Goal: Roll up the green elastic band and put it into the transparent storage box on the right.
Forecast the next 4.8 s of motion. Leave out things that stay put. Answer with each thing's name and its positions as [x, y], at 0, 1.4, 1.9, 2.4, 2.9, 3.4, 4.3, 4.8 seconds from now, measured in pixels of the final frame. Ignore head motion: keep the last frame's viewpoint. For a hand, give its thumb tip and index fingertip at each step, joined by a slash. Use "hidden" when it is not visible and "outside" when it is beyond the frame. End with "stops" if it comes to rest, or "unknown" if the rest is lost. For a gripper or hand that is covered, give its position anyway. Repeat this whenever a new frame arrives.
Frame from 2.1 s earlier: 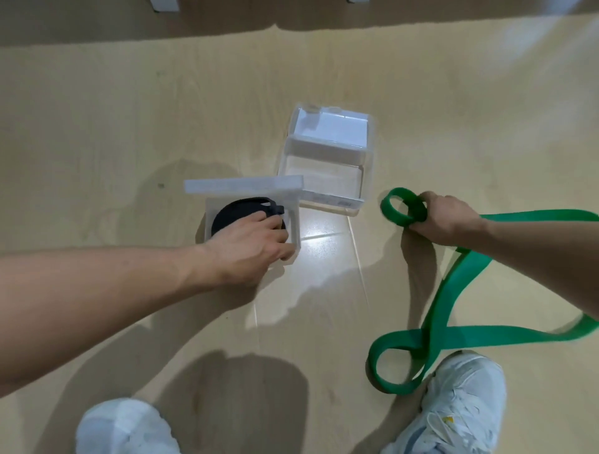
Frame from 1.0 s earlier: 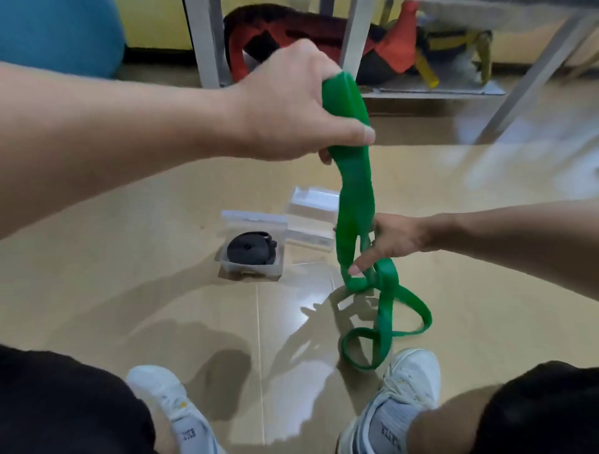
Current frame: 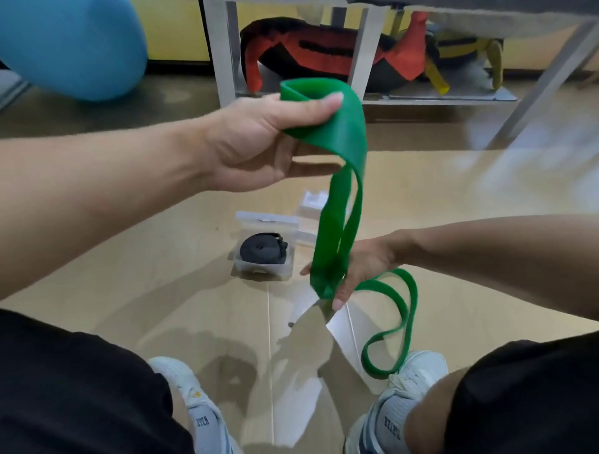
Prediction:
green elastic band: [337, 215] [319, 256] [323, 261] [333, 253] [312, 259] [305, 265] [303, 254] [295, 236]
left hand: [336, 110]/[350, 113] [305, 192]/[286, 225] [286, 207]/[283, 213] [296, 204]/[301, 186] [298, 233]/[306, 216] [294, 243]/[281, 249] [286, 239]/[286, 246] [295, 228]/[296, 238]
right hand: [336, 310]/[308, 277] [282, 242]/[301, 221] [298, 235]/[304, 224] [305, 213]/[302, 212] [301, 233]/[294, 236] [299, 236]/[299, 230] [295, 229]/[288, 230] [275, 249]/[277, 217]

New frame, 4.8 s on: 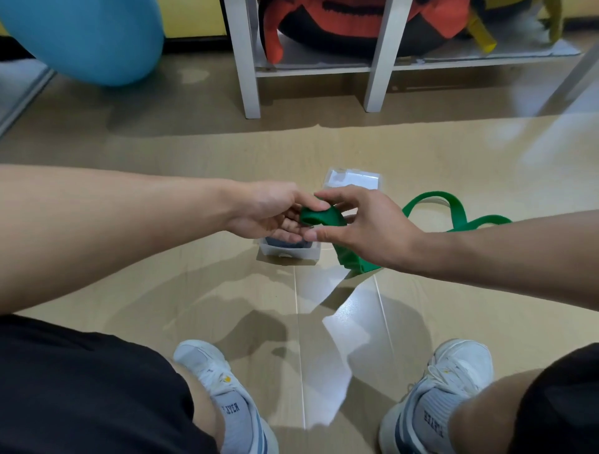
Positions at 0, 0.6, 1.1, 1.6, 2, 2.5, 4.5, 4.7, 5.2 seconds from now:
green elastic band: [328, 219] [343, 245] [342, 248] [340, 253] [337, 252] [336, 252] [342, 197] [345, 201] [337, 218]
left hand: [326, 210]/[328, 221] [329, 218]/[330, 222] [337, 213]/[329, 220] [334, 225]/[329, 227] [335, 220]/[327, 225] [339, 222]/[328, 222] [330, 189]/[333, 197] [342, 198]/[343, 206] [342, 223]/[335, 220]
right hand: [306, 234]/[307, 198] [314, 232]/[310, 207] [311, 233]/[316, 209] [314, 242]/[320, 215] [307, 240]/[310, 213] [305, 231]/[313, 209] [319, 211]/[341, 179] [319, 218]/[340, 186] [318, 232]/[330, 195]

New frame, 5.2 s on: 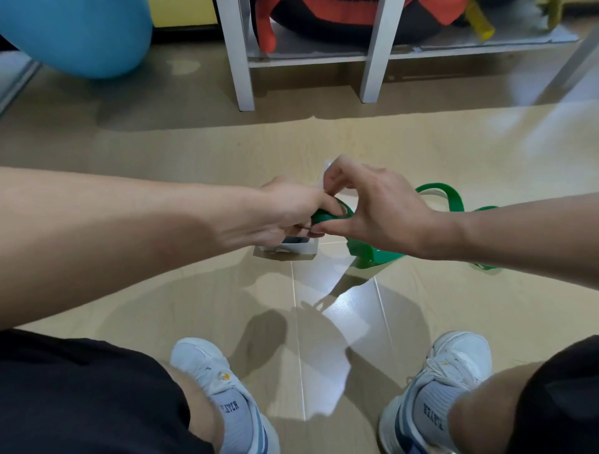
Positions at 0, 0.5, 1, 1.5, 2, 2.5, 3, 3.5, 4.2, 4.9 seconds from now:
green elastic band: [335, 213] [334, 206] [355, 233] [365, 218] [366, 217] [359, 215] [358, 211] [336, 189] [345, 215] [305, 193]
left hand: [340, 218]/[333, 214] [338, 203]/[343, 206] [330, 216]/[339, 220] [342, 185]/[336, 197] [327, 209]/[316, 193] [339, 191]/[323, 171] [339, 172]/[328, 159] [328, 187]/[318, 175] [321, 182]/[325, 175] [307, 196]/[309, 189]
right hand: [315, 228]/[328, 190] [319, 228]/[332, 187] [319, 237]/[317, 216] [332, 205]/[328, 203] [338, 214]/[328, 197] [328, 199]/[334, 177] [325, 186]/[334, 166] [319, 209]/[314, 178] [307, 191]/[307, 160] [293, 209]/[298, 162]

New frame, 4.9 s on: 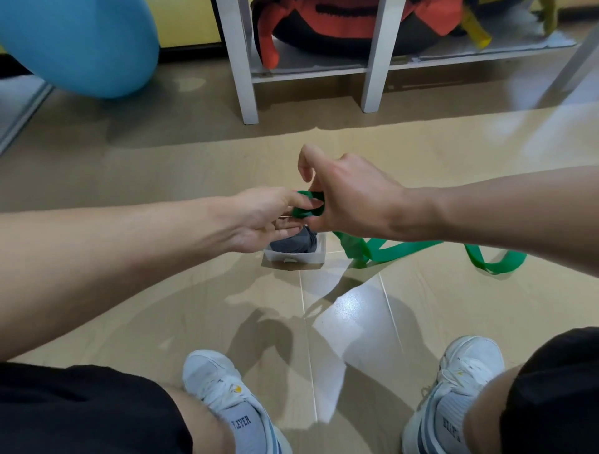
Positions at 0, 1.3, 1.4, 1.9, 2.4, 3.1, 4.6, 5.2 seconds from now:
green elastic band: [314, 206] [343, 190] [342, 196] [337, 208] [331, 213] [354, 216] [360, 236] [368, 227]
left hand: [315, 209]/[317, 202] [332, 193]/[342, 197] [331, 200]/[342, 205] [341, 214]/[342, 216] [342, 215]/[339, 218] [331, 173]/[330, 185] [352, 198]/[354, 214] [350, 208]/[346, 220]
right hand: [302, 221]/[307, 177] [324, 208]/[338, 177] [326, 214]/[337, 184] [325, 228]/[328, 196] [321, 230]/[328, 200] [367, 256]/[385, 256] [332, 215]/[340, 189] [334, 221]/[334, 206]

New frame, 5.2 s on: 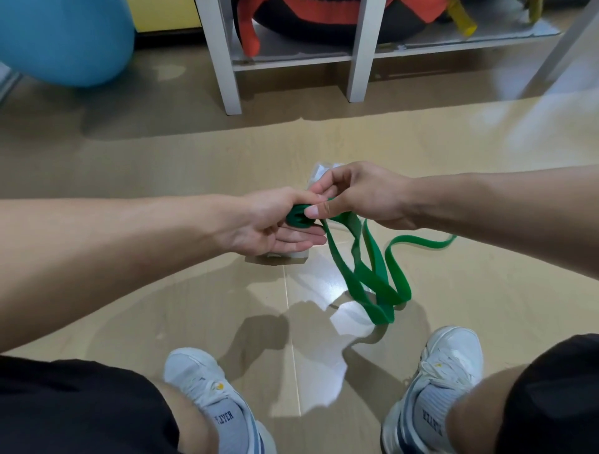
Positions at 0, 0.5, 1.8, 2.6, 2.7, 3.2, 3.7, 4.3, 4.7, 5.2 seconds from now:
green elastic band: [344, 223] [331, 238] [334, 219] [325, 216] [327, 214] [316, 191] [302, 194] [259, 168] [261, 177] [253, 172]
left hand: [325, 204]/[323, 216] [322, 211]/[319, 219] [307, 182]/[314, 191] [313, 168]/[312, 181] [318, 168]/[313, 181] [301, 155]/[310, 159] [286, 153]/[285, 155] [275, 175]/[267, 194] [269, 173]/[266, 188] [257, 164]/[265, 174]
right hand: [309, 218]/[310, 202] [299, 233]/[303, 204] [288, 206]/[299, 176] [289, 197]/[293, 173] [288, 195]/[295, 170] [277, 175]/[292, 141] [259, 173]/[277, 135] [246, 190]/[254, 144] [242, 191]/[256, 148] [244, 186]/[247, 137]

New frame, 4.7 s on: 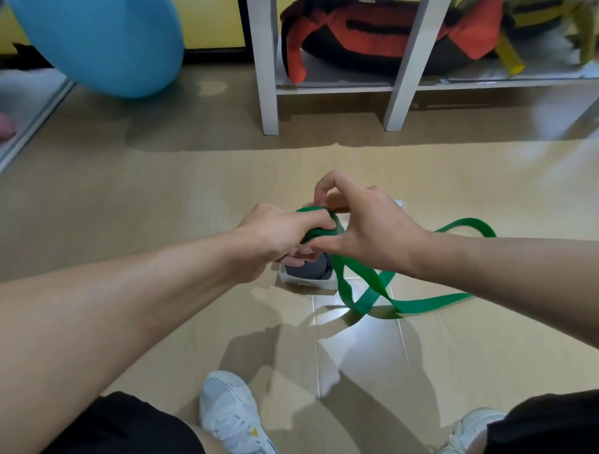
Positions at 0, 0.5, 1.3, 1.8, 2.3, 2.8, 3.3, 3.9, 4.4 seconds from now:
green elastic band: [323, 229] [315, 224] [315, 205] [314, 206] [324, 223] [316, 230] [317, 221] stops
left hand: [331, 226]/[323, 238] [320, 216]/[323, 224] [333, 218]/[335, 221] [343, 217]/[324, 221] [343, 220]/[328, 225] [331, 225]/[327, 228] [335, 241]/[324, 241] [328, 220]/[332, 228] [343, 243]/[324, 245]
right hand: [305, 244]/[323, 203] [308, 240]/[316, 192] [299, 229]/[314, 212] [300, 240]/[299, 201] [311, 234]/[311, 214] [308, 245]/[308, 219] [307, 247]/[306, 225] [316, 240]/[317, 214] [312, 248]/[310, 222]

